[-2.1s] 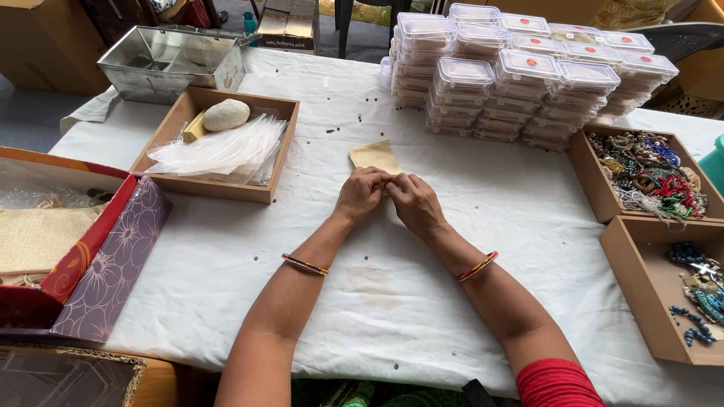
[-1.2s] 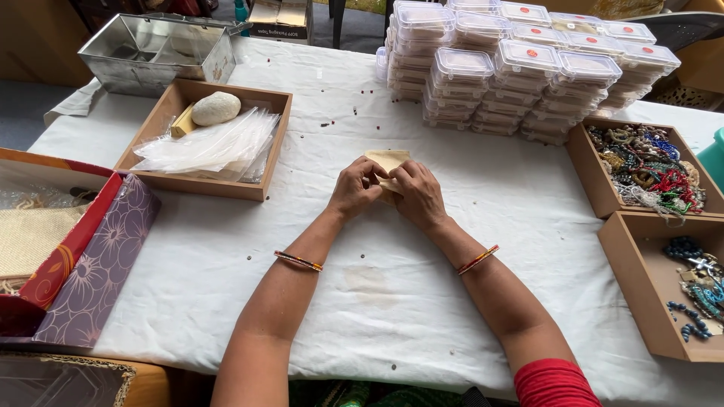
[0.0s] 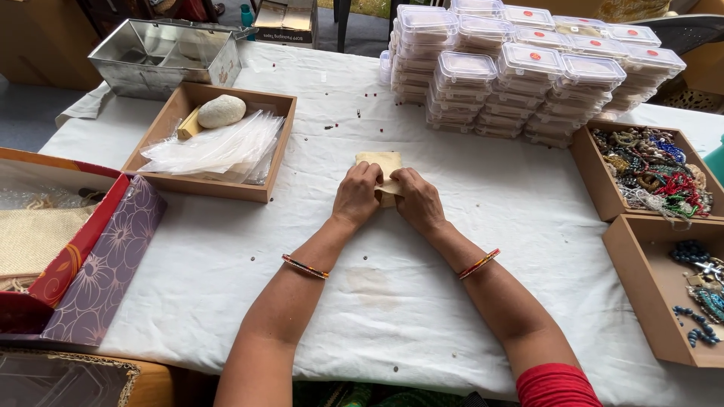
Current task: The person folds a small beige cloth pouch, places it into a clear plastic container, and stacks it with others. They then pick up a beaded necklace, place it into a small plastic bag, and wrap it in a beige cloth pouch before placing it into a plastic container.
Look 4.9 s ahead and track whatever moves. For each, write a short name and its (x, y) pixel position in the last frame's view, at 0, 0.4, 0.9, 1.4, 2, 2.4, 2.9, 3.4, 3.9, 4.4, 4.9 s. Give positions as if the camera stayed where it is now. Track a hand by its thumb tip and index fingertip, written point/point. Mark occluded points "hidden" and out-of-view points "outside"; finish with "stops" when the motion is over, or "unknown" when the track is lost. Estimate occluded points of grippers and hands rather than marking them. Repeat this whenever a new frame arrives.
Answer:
beige cloth pouch: (382, 172) (390, 174) (388, 173) (384, 168) (386, 175) (386, 173) (389, 176) (395, 186) (382, 181) (387, 172) (387, 180)
left hand: (372, 187)/(378, 181) (380, 184)/(379, 181) (376, 189)/(380, 185) (377, 189)/(381, 183) (393, 201)/(387, 175) (371, 184)/(377, 178) (375, 175)/(373, 177) (391, 194)/(386, 186) (374, 175)/(373, 168) (366, 160)/(370, 157) (370, 164)/(363, 161)
right hand: (397, 188)/(395, 177) (378, 196)/(398, 188) (384, 196)/(393, 186) (393, 196)/(393, 182) (398, 188)/(397, 178) (400, 190)/(397, 181) (401, 183)/(404, 168) (415, 167)/(418, 165) (402, 180)/(396, 175) (409, 168)/(401, 166) (405, 179)/(400, 172)

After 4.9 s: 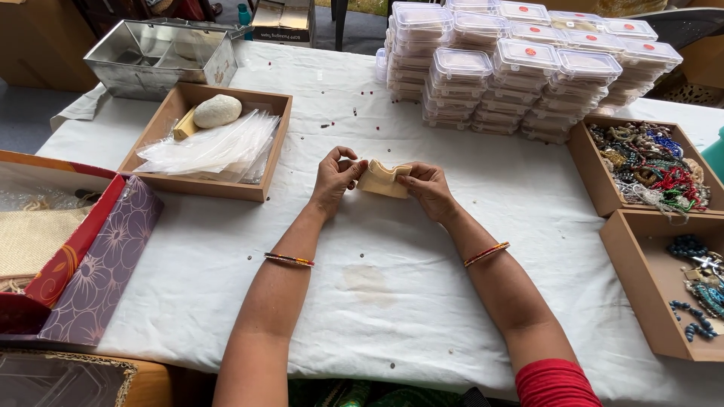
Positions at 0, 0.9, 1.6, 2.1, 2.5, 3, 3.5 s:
beige cloth pouch: (384, 179) (378, 195) (377, 196) (378, 193) (378, 196) (380, 175) (375, 184)
left hand: (366, 162)/(359, 159) (371, 194)/(372, 186) (371, 181)/(372, 173) (371, 181)/(376, 169) (367, 186)/(381, 165) (369, 181)/(370, 167) (360, 190)/(361, 183)
right hand: (401, 177)/(396, 170) (393, 188)/(388, 185) (388, 190)/(385, 180) (391, 186)/(389, 178) (387, 191)/(384, 174) (394, 184)/(395, 176) (375, 199)/(375, 173)

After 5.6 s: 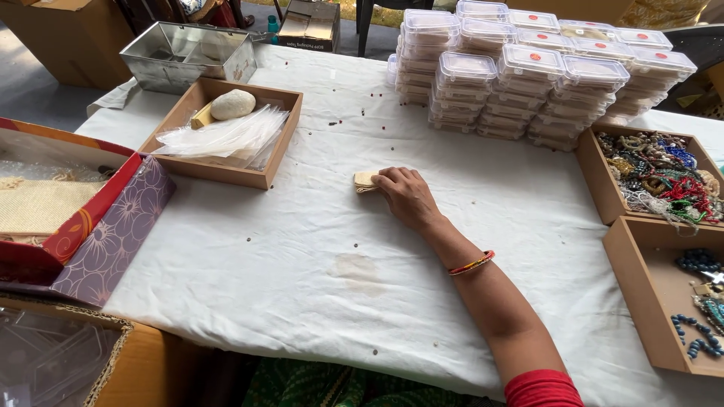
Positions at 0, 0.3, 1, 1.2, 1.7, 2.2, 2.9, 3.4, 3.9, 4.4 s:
beige cloth pouch: (369, 181) (376, 169) (408, 145) (400, 143) (384, 154) (393, 148) (467, 126) (380, 172) stops
clear plastic container with red sticker: hidden hidden (353, 158) (370, 166) (371, 167) (376, 162) (394, 170) (387, 160) stops
right hand: (378, 188)/(374, 179) (386, 173)/(387, 163) (413, 160)/(405, 161) (397, 170)/(400, 158) (383, 189)/(394, 165) (403, 177)/(395, 160) (457, 143)/(454, 135) (400, 177)/(389, 167) (393, 184)/(386, 174) (390, 191)/(386, 179)

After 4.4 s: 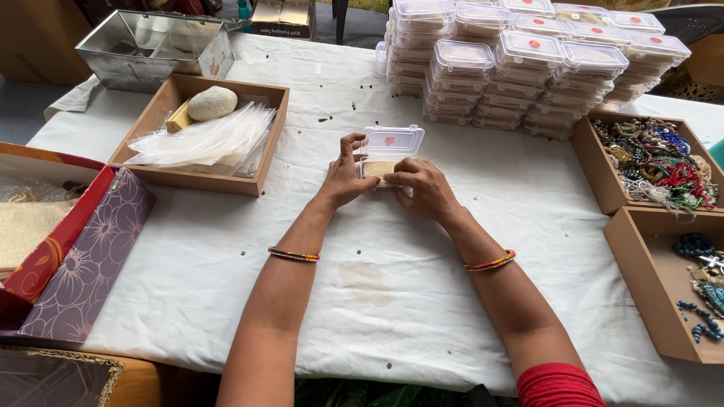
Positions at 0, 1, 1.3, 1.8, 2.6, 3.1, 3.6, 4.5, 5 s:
clear plastic container with red sticker: (387, 159) (388, 155) (389, 151) (382, 141) (449, 37) (456, 30) (463, 21) stops
cream and blue bead necklace: hidden hidden hidden hidden hidden hidden (692, 242) (695, 266) outside
left hand: (379, 183)/(365, 133) (379, 163)/(380, 143) (381, 163)/(384, 140) (378, 154)/(379, 129) (376, 149)/(355, 109) (377, 150)/(357, 110) (371, 151)/(351, 114) (373, 160)/(359, 126) (373, 162)/(361, 131)
right hand: (391, 190)/(387, 178) (394, 172)/(414, 128) (396, 169)/(398, 145) (396, 157)/(389, 135) (444, 58)/(451, 37) (437, 68)/(451, 30) (676, 196)/(682, 191) (680, 264)/(693, 247) outside

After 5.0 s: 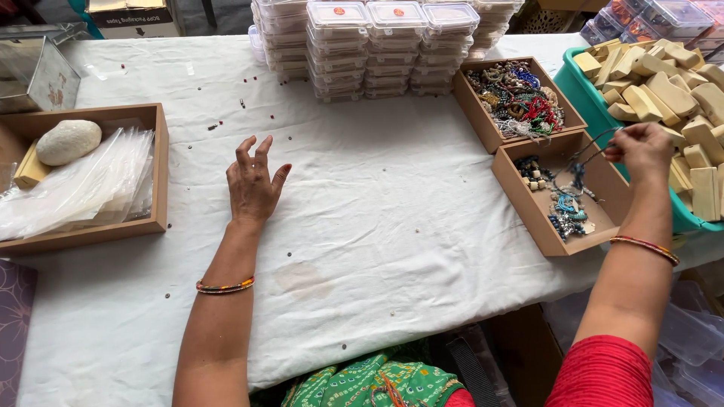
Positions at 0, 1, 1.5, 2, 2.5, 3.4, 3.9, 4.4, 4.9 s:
turquoise beaded necklace with blue cord: (567, 207) (567, 207) (567, 207) (627, 115) (348, 153) (301, 152) (291, 152) (274, 154) (256, 148)
cream and blue bead necklace: (580, 175) (591, 144) (555, 190) stops
left hand: (291, 167)/(270, 138) (294, 169)/(273, 141) (295, 169)/(274, 141) (296, 170)/(276, 141) (322, 158)/(334, 149) (295, 151)/(293, 137) (296, 152)/(288, 133) (262, 139)/(263, 134) (238, 127)/(238, 123)
right hand: (618, 129)/(623, 129) (660, 79)/(657, 79) (561, 207)/(566, 193) (651, 98)/(645, 102) (359, 124)/(349, 112) (338, 130)/(352, 114) (302, 161)/(300, 154) (306, 156)/(314, 154) (304, 169)/(308, 162)

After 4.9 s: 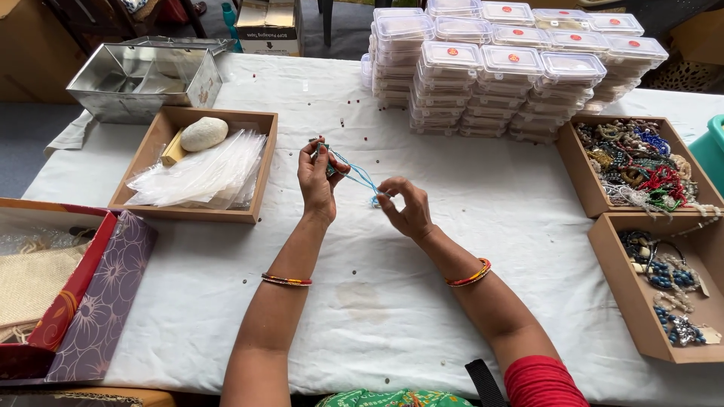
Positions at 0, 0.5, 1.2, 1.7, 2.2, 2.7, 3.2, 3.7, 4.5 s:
turquoise beaded necklace with blue cord: (337, 167) (363, 164) (358, 178) (369, 174) (366, 169) (382, 190) (373, 171) (376, 193) (382, 201)
left hand: (325, 147)/(326, 143) (374, 165)/(376, 156) (365, 168)/(362, 165) (376, 180)/(375, 166) (371, 168)/(365, 163) (380, 188)/(382, 191) (373, 178)/(369, 173) (372, 200)/(374, 192) (374, 202)/(378, 194)
right hand: (377, 195)/(382, 189) (390, 181)/(388, 182) (393, 206)/(388, 162) (388, 182)/(382, 178) (367, 195)/(371, 193) (390, 178)/(389, 173) (378, 182)/(375, 188) (386, 182)/(385, 184) (377, 192)/(387, 191)

